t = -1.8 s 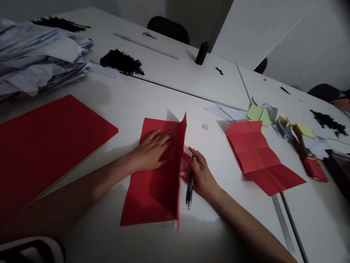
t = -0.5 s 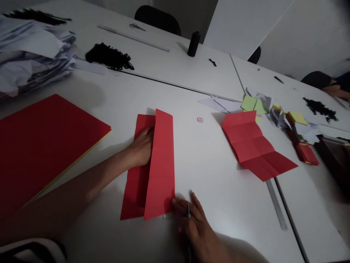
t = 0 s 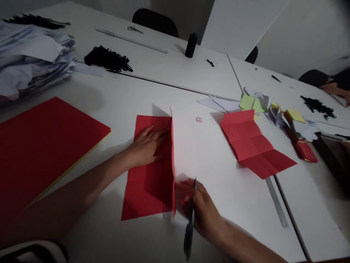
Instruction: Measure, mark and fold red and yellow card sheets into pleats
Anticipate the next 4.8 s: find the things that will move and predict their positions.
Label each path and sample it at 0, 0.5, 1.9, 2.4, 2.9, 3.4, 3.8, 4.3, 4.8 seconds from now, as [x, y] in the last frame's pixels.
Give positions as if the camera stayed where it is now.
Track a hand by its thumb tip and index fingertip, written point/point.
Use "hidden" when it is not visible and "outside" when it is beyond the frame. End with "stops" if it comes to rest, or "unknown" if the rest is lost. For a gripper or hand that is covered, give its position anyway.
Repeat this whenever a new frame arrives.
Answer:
black pen: [191, 220] [180, 160] [174, 124] [173, 141] [172, 126] [176, 140] [177, 156] [178, 172] [181, 192]
left hand: [163, 153]/[171, 139] [162, 153]/[168, 141] [161, 153]/[168, 136] [160, 150]/[168, 133] [159, 150]/[165, 134] [159, 150]/[166, 133] [160, 150]/[167, 135] stops
right hand: [187, 203]/[179, 196] [181, 153]/[176, 151] [175, 118]/[176, 119] [177, 136]/[170, 132] [174, 121]/[172, 121] [177, 132]/[171, 131] [177, 145]/[168, 139] [178, 159]/[168, 159] [179, 178]/[171, 178]

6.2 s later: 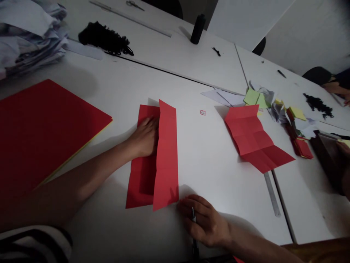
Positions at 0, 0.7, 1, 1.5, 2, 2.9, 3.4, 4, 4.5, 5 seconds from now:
creased red card sheet: [160, 156] [168, 164] [171, 169] [187, 158] [189, 156] [189, 154] [189, 154] [189, 159] stops
black pen: [195, 233] [205, 156] [212, 146] [222, 138] [221, 141] [223, 142] [223, 141] [222, 143] stops
clear plastic ruler: hidden [174, 166] [172, 168] [171, 159] [172, 157] [174, 156] [174, 155] [173, 161] stops
left hand: [160, 140]/[170, 126] [171, 151]/[181, 141] [173, 155]/[184, 148] [170, 145]/[180, 138] [170, 140]/[173, 130] [174, 144]/[176, 132] [174, 144]/[176, 131] [173, 148]/[175, 134] stops
right hand: [189, 221]/[184, 227] [194, 144]/[196, 143] [200, 138]/[206, 138] [213, 134]/[219, 132] [211, 133]/[215, 132] [212, 135]/[217, 133] [212, 135]/[217, 133] [210, 135]/[215, 135] stops

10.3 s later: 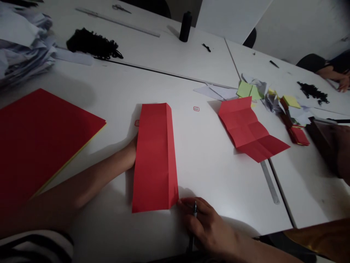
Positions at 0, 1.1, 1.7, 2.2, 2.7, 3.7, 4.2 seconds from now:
creased red card sheet: [156, 157] [154, 158] [161, 161] [166, 163] [178, 161] [182, 154] [182, 153]
black pen: [193, 226] [180, 165] [188, 155] [205, 133] [201, 131] hidden [204, 134]
clear plastic ruler: hidden hidden hidden hidden [166, 162] [170, 156] [170, 156]
right hand: [189, 224]/[183, 225] [179, 157]/[173, 146] [181, 146]/[183, 143] [194, 122]/[195, 125] [189, 129]/[195, 127] unknown

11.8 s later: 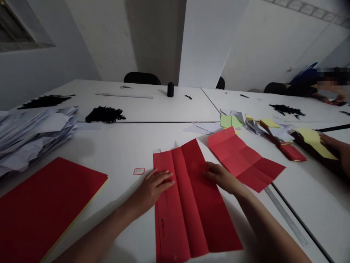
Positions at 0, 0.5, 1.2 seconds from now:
creased red card sheet: [189, 200] [197, 175] [181, 191]
clear plastic ruler: [162, 207] [154, 192] hidden
left hand: [158, 186]/[177, 184] [145, 163]/[155, 156] [151, 177]/[158, 163]
right hand: [202, 171]/[197, 170] [224, 157]/[215, 155] [201, 165]/[196, 166]

